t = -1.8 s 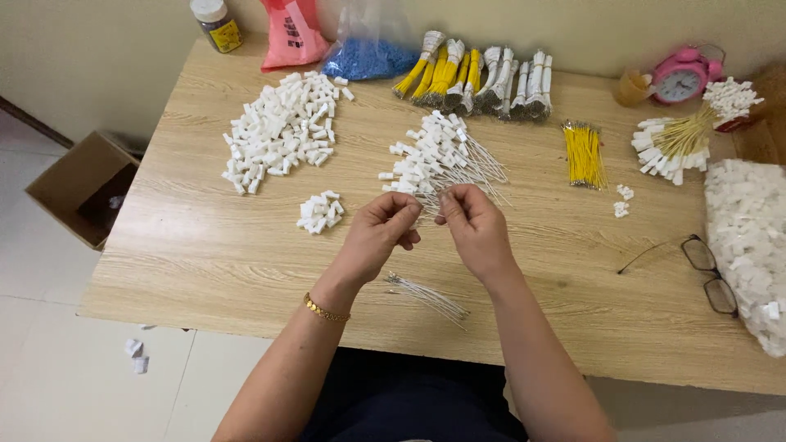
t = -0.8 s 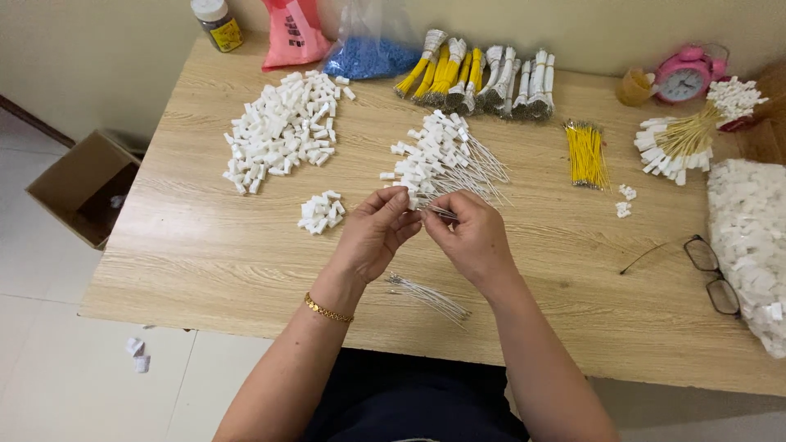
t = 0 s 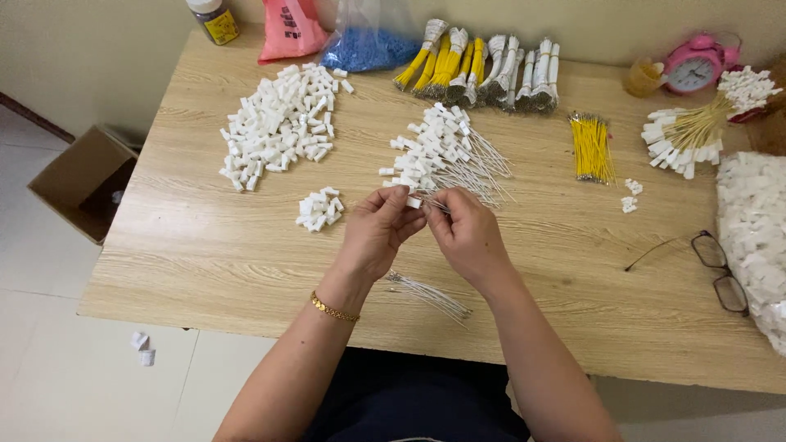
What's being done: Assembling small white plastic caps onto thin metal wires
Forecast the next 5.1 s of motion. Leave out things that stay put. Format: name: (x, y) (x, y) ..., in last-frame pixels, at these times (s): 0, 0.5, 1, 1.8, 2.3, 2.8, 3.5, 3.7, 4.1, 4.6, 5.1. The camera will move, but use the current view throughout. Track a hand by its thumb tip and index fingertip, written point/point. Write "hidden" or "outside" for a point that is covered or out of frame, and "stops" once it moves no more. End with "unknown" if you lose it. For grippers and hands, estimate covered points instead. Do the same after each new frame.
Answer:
small bunch of white wires: (438, 205) (444, 182) (469, 167) (439, 212) (446, 208) (442, 211) (439, 208) (437, 207) (437, 204) (438, 195) (448, 172)
white plastic cap: hidden hidden hidden (418, 210) (417, 203) (414, 198) (414, 198) (414, 197) (416, 196) (422, 185) hidden
white plastic cap: hidden hidden hidden (323, 182) (323, 182) (323, 182) (323, 182) (323, 182) (323, 182) (323, 182) (364, 177)
left hand: (402, 189)/(404, 194) (371, 189)/(363, 171) (339, 199)/(339, 196) (422, 207)/(421, 199) (415, 201)/(411, 188) (405, 192)/(401, 183) (407, 190)/(400, 183) (404, 189)/(398, 181) (410, 189)/(403, 183) (417, 191)/(410, 184) (323, 181)/(321, 177)
right hand: (430, 208)/(430, 209) (438, 185)/(441, 186) (462, 172)/(459, 160) (425, 217)/(429, 213) (429, 209)/(431, 203) (424, 213)/(429, 211) (424, 210)/(425, 207) (425, 207)/(423, 203) (426, 204)/(430, 203) (426, 200)/(426, 202) (445, 171)/(442, 169)

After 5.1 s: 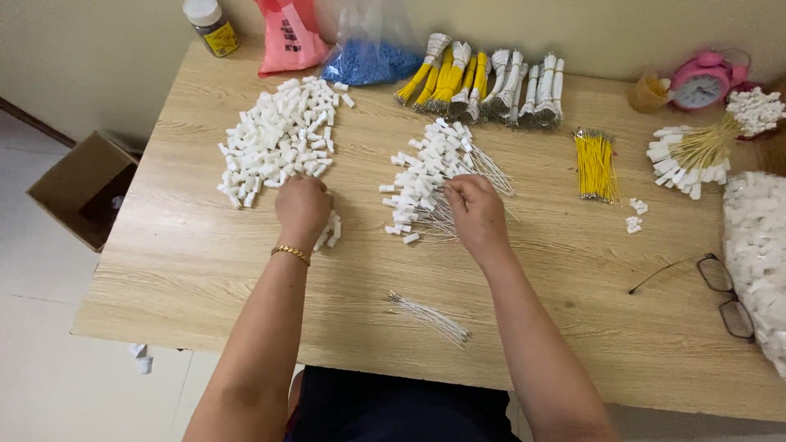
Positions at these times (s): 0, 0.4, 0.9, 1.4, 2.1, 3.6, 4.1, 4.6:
small bunch of white wires: (452, 190) (449, 214) (452, 223) (452, 229) (450, 231) (443, 220) (440, 231) (436, 240)
white plastic cap: (366, 200) (410, 199) (426, 223) (409, 223) (425, 224) hidden hidden hidden
left hand: (325, 195)/(323, 190) (403, 202)/(408, 191) (418, 218)/(422, 212) (408, 215)/(409, 210) (416, 215)/(416, 211) (336, 229)/(336, 226) (339, 233)/(337, 227) (395, 224)/(402, 213)
right hand: (449, 190)/(446, 187) (438, 214)/(436, 209) (433, 226)/(437, 216) (432, 229)/(437, 226) (432, 233)/(435, 229) (432, 220)/(436, 222) (430, 232)/(429, 225) (425, 241)/(425, 238)

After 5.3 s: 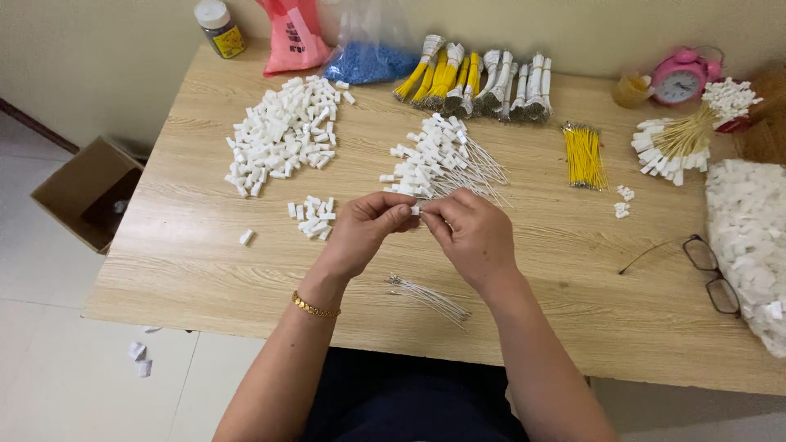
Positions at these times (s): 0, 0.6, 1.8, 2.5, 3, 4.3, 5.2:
bundle of white wires with metal tips: (429, 296) (429, 296) (405, 280) (433, 241) (435, 236) (442, 204) (443, 202)
white plastic cap: (246, 237) (246, 237) (246, 237) (317, 229) (367, 224) (401, 201) (413, 202)
left hand: (407, 208)/(413, 199) (411, 202)/(415, 198) (329, 222)/(328, 210) (258, 230)/(253, 226) (367, 228)/(364, 220) (411, 213)/(409, 191) (421, 215)/(420, 196)
right hand: (424, 215)/(424, 211) (428, 210)/(428, 210) (410, 287)/(421, 283) (436, 245)/(433, 237) (429, 236)/(427, 248) (433, 213)/(434, 210) (435, 209)/(435, 209)

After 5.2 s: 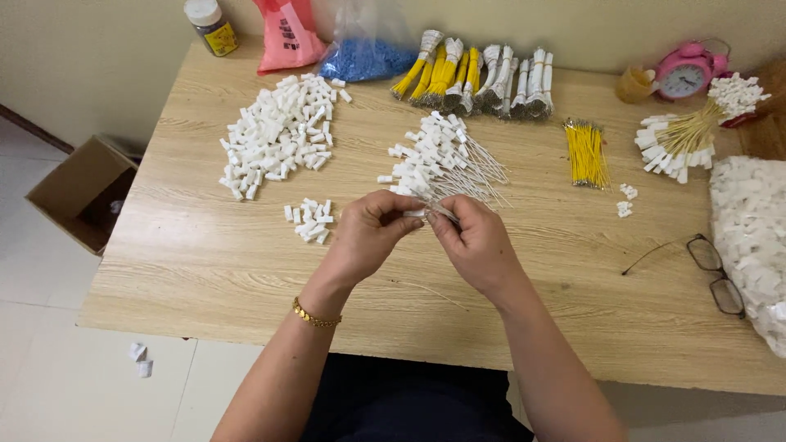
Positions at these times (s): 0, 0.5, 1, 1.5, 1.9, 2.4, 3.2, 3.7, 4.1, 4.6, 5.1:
bundle of white wires with metal tips: (445, 214) (470, 197) (407, 277) (448, 233) (448, 228) (459, 227) (451, 224) (448, 219) (449, 209) (470, 192) (500, 195)
white plastic cap: (346, 217) (346, 217) (350, 213) (353, 210) (389, 206) (405, 218) (413, 218) (413, 216) (416, 207) (427, 189) hidden
left hand: (421, 222)/(421, 202) (423, 200)/(426, 186) (359, 201)/(357, 186) (350, 217)/(350, 208) (380, 208)/(392, 200) (394, 210)/(407, 207) (401, 205)/(414, 207) (401, 205)/(412, 205) (404, 197)/(413, 198) (428, 183)/(429, 182) (354, 210)/(348, 190)
right hand: (436, 216)/(436, 217) (466, 187)/(467, 199) (407, 285)/(412, 278) (434, 238)/(430, 237) (431, 227)/(426, 228) (431, 228)/(433, 222) (434, 228)/(437, 225) (429, 225)/(432, 221) (434, 214)/(436, 213) (463, 185)/(466, 191) (499, 193)/(495, 201)

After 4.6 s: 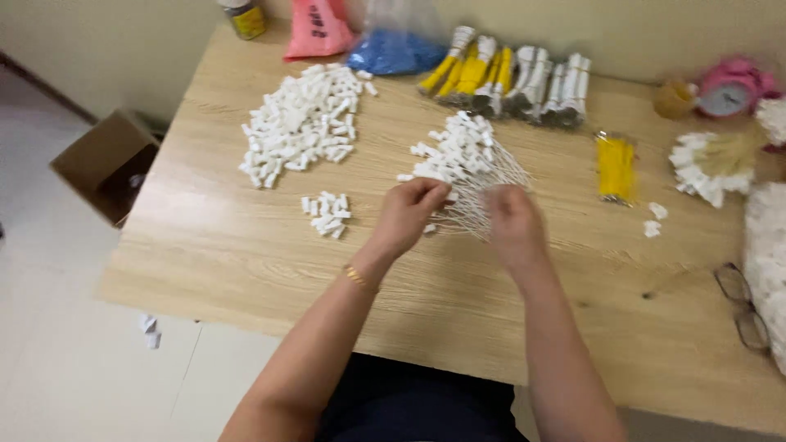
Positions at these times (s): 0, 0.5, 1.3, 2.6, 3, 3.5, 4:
bundle of white wires with metal tips: (494, 201) (526, 208) (475, 224) (468, 224) (468, 225) (465, 222) (470, 213)
white plastic cap: hidden hidden (449, 229) (430, 210) (434, 210) (443, 211) (448, 206)
left hand: (451, 188)/(451, 186) (371, 208)/(368, 187) (444, 219)/(446, 216) (417, 201)/(415, 195) (420, 201)/(419, 195) (429, 205)/(426, 199) (438, 201)/(437, 195)
right hand: (488, 194)/(490, 199) (525, 205)/(521, 213) (458, 224)/(461, 222) (451, 228)/(457, 223) (454, 228)/(460, 225) (453, 221)/(456, 218) (458, 212)/(461, 219)

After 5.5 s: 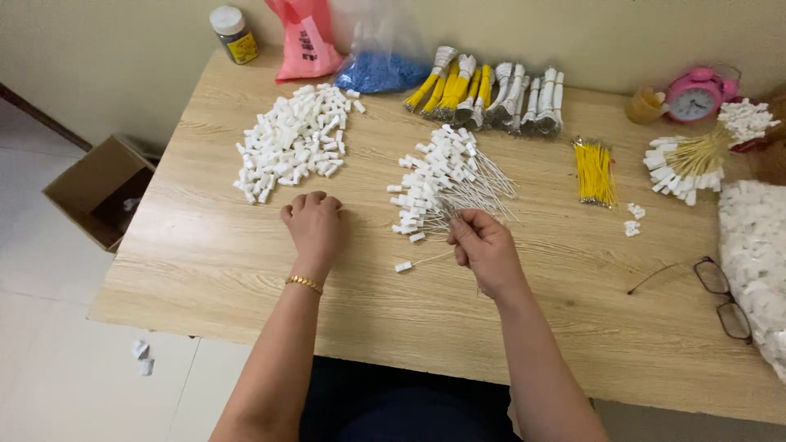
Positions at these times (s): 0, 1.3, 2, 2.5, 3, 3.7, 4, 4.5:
bundle of white wires with metal tips: (456, 220) (462, 218) (469, 211) (466, 219) (470, 224) (458, 220) (454, 212) (514, 184)
left hand: (340, 214)/(337, 206) (430, 212)/(435, 205) (429, 211)/(435, 209) (415, 208)/(427, 193) (421, 220)/(426, 202) (424, 222)/(428, 204) (433, 221)/(437, 206) (413, 211)/(417, 203)
right hand: (455, 219)/(451, 219) (452, 216)/(451, 219) (467, 207)/(463, 206) (450, 217)/(450, 214) (453, 226)/(455, 223) (445, 225)/(444, 223) (445, 217)/(443, 217) (508, 185)/(501, 184)

